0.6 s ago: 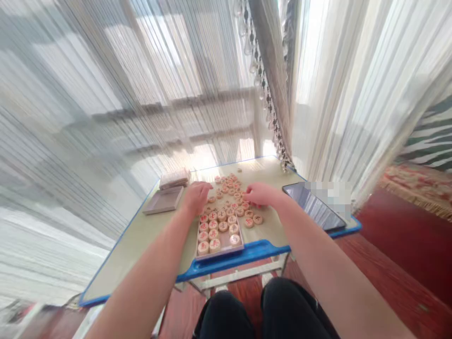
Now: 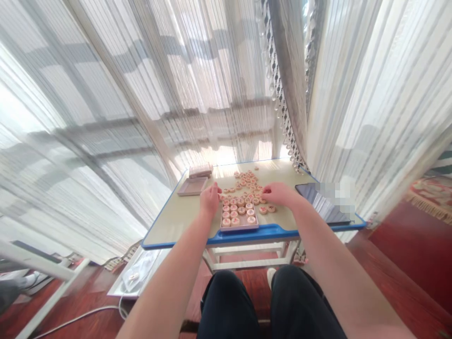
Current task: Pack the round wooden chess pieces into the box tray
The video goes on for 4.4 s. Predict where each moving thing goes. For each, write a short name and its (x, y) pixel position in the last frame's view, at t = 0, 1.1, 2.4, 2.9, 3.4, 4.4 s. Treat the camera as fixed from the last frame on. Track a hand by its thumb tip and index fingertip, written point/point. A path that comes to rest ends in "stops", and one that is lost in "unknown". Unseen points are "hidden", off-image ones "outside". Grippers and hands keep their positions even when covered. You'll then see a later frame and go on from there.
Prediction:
round wooden chess piece: (271, 208) (271, 207) (266, 196) (242, 208) (242, 210) (245, 211)
right hand: (262, 198)/(264, 199) (264, 201)/(264, 197) (263, 199)/(260, 192) (242, 209)/(240, 208) stops

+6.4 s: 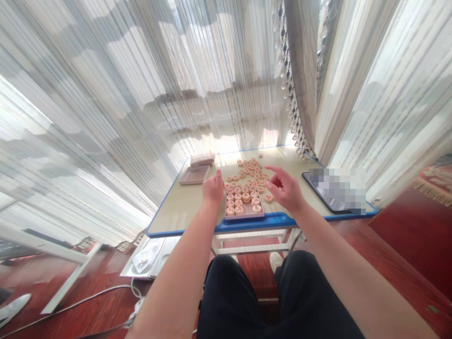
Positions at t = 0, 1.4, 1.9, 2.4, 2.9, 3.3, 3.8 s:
round wooden chess piece: hidden (277, 195) (251, 202) (249, 205) stops
left hand: (218, 172)/(224, 189) (224, 187)/(225, 195) (220, 186)/(224, 196) stops
right hand: (268, 183)/(263, 170) (274, 199)/(273, 193) (253, 204)/(254, 198) (249, 211)/(250, 204) (249, 211)/(250, 206) (251, 211)/(250, 207) (252, 207)/(250, 209)

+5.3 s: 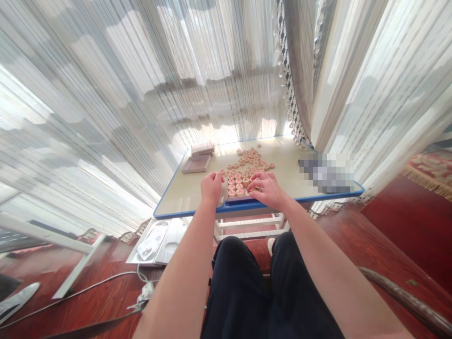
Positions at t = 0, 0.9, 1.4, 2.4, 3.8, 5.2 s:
left hand: (219, 173)/(223, 183) (220, 172)/(223, 182) (219, 174)/(223, 183) (221, 176)/(223, 184) (214, 172)/(216, 179) (238, 170)/(232, 163)
right hand: (250, 192)/(248, 194) (250, 192)/(248, 195) (259, 186)/(251, 189) (252, 190)/(247, 192) (249, 164)/(245, 167) (248, 164)/(247, 164)

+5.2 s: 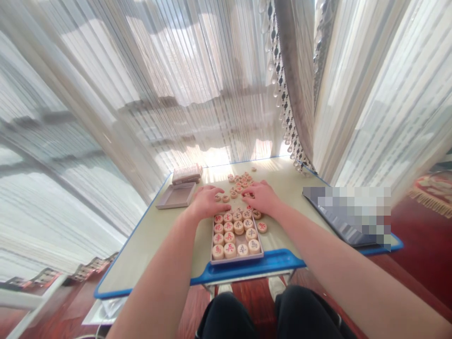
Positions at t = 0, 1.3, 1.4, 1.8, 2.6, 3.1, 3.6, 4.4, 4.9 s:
round wooden chess piece: hidden hidden hidden hidden (248, 197) (249, 191) (238, 231) (240, 238) (241, 240)
left hand: (231, 205)/(224, 194) (235, 193)/(233, 201) (232, 192)/(232, 196) (231, 202)/(238, 206) (214, 192)/(222, 194) (209, 189)/(216, 189) (210, 191)/(217, 191) (214, 189)/(221, 193) (216, 189)/(222, 192)
right hand: (244, 197)/(242, 195) (245, 198)/(244, 196) (245, 200)/(245, 197) (245, 203)/(246, 200) (245, 201)/(247, 197) (247, 194)/(247, 190) (241, 237)/(240, 231) (245, 241)/(241, 237) (245, 241)/(242, 238)

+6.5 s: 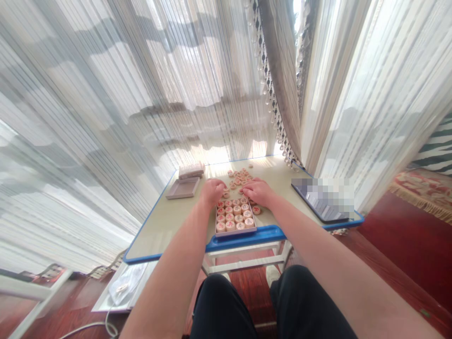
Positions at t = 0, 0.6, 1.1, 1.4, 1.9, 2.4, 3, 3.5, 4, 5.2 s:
round wooden chess piece: hidden hidden hidden (248, 192) (249, 192) (237, 206) (239, 214) (240, 214) (240, 217) hidden
left hand: (222, 186)/(227, 190) (210, 196)/(217, 198) (211, 195)/(218, 198) (211, 196)/(217, 198) (212, 196)/(218, 199) (210, 193)/(217, 197) (211, 194)/(216, 199) (211, 194)/(217, 199) (212, 195)/(218, 199) (214, 205)/(219, 199)
right hand: (245, 188)/(242, 192) (250, 193)/(249, 192) (249, 191)/(247, 190) (249, 193)/(247, 192) (249, 193)/(248, 190) (238, 208)/(236, 205) (240, 214)/(239, 216) (240, 216)/(239, 217) (260, 187)/(254, 184) (258, 198)/(256, 199)

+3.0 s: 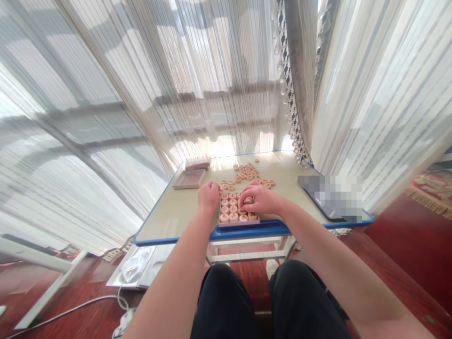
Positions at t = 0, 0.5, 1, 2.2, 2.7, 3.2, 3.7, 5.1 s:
round wooden chess piece: (260, 203) (260, 203) (260, 203) (260, 203) (260, 203) (260, 203) (245, 211) (243, 207)
left hand: (215, 185)/(220, 191) (215, 186)/(221, 191) (216, 186)/(222, 191) (217, 196)/(223, 191) stops
right hand: (243, 206)/(241, 208) (243, 208)/(242, 209) (264, 181)/(258, 177) (262, 192)/(260, 193) (274, 200)/(272, 198) (268, 199)/(270, 197) (243, 217)/(245, 212) (253, 192)/(250, 192)

